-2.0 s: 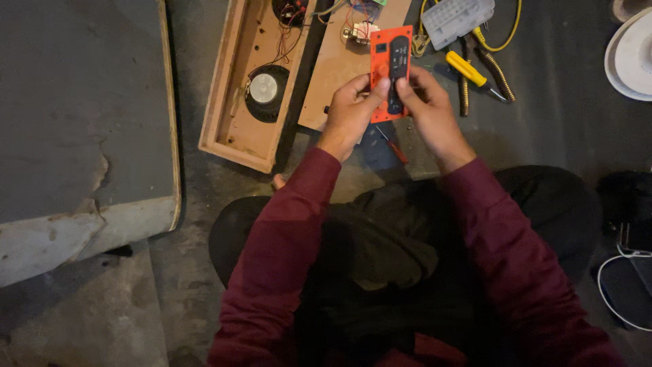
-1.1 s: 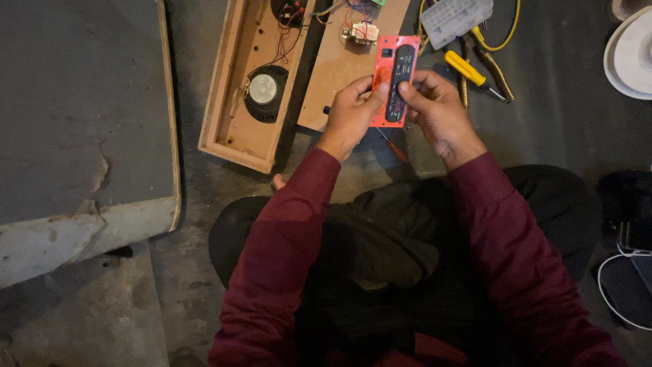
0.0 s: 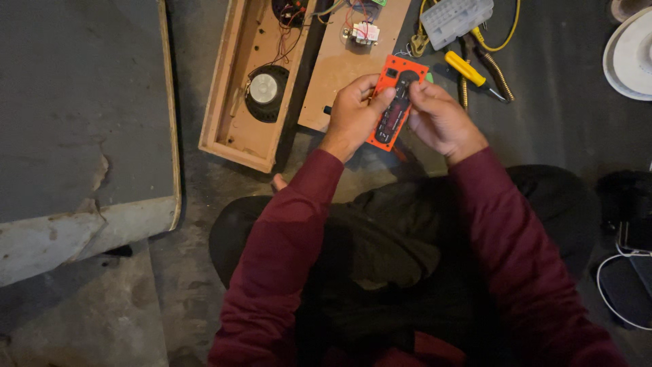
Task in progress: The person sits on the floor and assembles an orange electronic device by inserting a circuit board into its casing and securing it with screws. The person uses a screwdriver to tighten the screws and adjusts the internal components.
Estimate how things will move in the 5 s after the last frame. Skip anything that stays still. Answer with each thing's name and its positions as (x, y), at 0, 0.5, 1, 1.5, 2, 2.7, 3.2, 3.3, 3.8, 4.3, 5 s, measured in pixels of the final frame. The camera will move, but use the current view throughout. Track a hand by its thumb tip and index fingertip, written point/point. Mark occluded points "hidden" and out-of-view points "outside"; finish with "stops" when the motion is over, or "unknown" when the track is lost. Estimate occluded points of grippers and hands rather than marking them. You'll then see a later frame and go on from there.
small green circuit board: hidden hidden hidden hidden hidden hidden (388, 87) (386, 89) (384, 91) (384, 101) (387, 105)
left hand: (391, 92)/(394, 81) (392, 93)/(384, 73) (392, 98)/(389, 74) (389, 95)/(381, 71) (396, 101)/(387, 74) (390, 95)/(389, 78) (382, 94)/(385, 73) (381, 92)/(383, 72) (384, 95)/(387, 75) (382, 93)/(384, 67) (382, 103)/(387, 75)
right hand: (416, 85)/(397, 88) (414, 86)/(394, 84) (426, 78)/(395, 77) (421, 77)/(398, 76) (425, 72)/(402, 68) (409, 86)/(397, 79) (423, 73)/(394, 74) (441, 68)/(395, 76) (408, 86)/(393, 75) (401, 91)/(398, 79) (399, 89)/(402, 80)

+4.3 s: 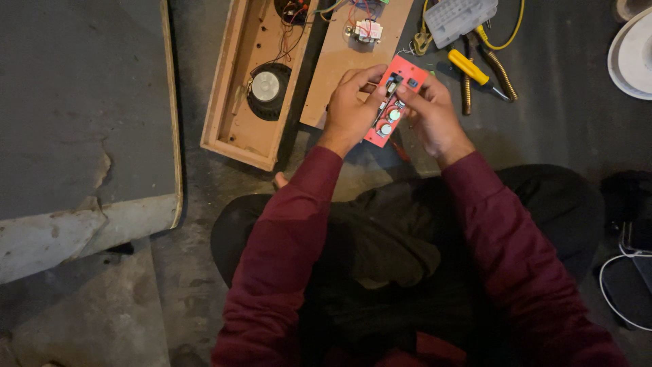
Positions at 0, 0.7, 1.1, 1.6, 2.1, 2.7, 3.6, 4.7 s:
left hand: (383, 92)/(385, 65) (383, 101)/(388, 73) (380, 98)/(390, 75) (378, 99)/(390, 77) (378, 101)/(392, 77) (377, 103)/(390, 78) (379, 103)/(391, 77) (387, 98)/(390, 69)
right hand: (402, 89)/(398, 77) (399, 87)/(403, 78) (404, 80)/(402, 76) (407, 82)/(410, 79) (410, 89)/(413, 80) (411, 90)/(413, 83) (410, 90)/(410, 82) (410, 82)/(405, 60)

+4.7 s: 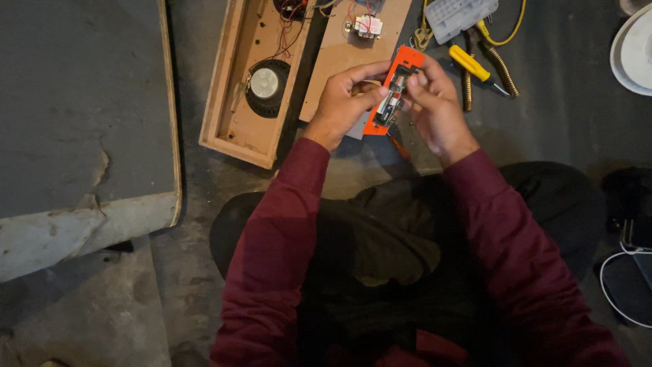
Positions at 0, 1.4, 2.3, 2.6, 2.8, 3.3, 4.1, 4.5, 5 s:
orange plastic control panel: (393, 92) (387, 94) (390, 105) (384, 96) (382, 94) (383, 99) (382, 113) (383, 112) (385, 105)
left hand: (387, 93)/(390, 64) (378, 85)/(378, 71) (374, 77)/(379, 63) (384, 83)/(380, 61) (383, 88)/(379, 61) (372, 81)/(379, 74) (367, 78)/(374, 84) (375, 76)/(382, 84) (377, 79)/(384, 79)
right hand: (410, 78)/(405, 55) (401, 84)/(398, 79) (391, 94)/(392, 83) (392, 90)/(392, 79) (394, 92)/(392, 80) (397, 85)/(396, 80) (392, 94)/(393, 95) (392, 95)/(394, 95) (395, 93)/(404, 95)

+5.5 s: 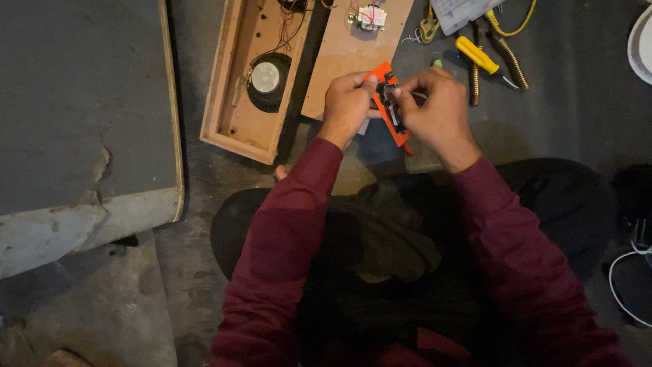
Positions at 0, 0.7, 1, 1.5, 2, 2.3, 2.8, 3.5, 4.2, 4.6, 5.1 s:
orange plastic control panel: (389, 104) (381, 113) (381, 114) (378, 111) (371, 114) (375, 111) (377, 97) (379, 86) stops
small green circuit board: (393, 107) (386, 113) (388, 112) (387, 109) (394, 97) (408, 95) (394, 105) (393, 99) (390, 98) (389, 95) (383, 98)
left hand: (373, 76)/(381, 78) (371, 66)/(383, 85) (373, 63)/(381, 86) (368, 61)/(378, 85) (366, 64)/(373, 87) (373, 57)/(397, 65) (371, 51)/(404, 41) (359, 49)/(394, 38) (362, 47)/(395, 35) (364, 46)/(393, 34) (370, 47)/(396, 31)
right hand: (399, 92)/(408, 93) (394, 95)/(401, 101) (395, 94)/(399, 101) (400, 92)/(402, 98) (414, 74)/(416, 84) (430, 73)/(429, 76) (406, 89)/(413, 93) (403, 87)/(411, 91) (401, 88)/(409, 90) (400, 86)/(406, 89) (392, 94)/(402, 86)

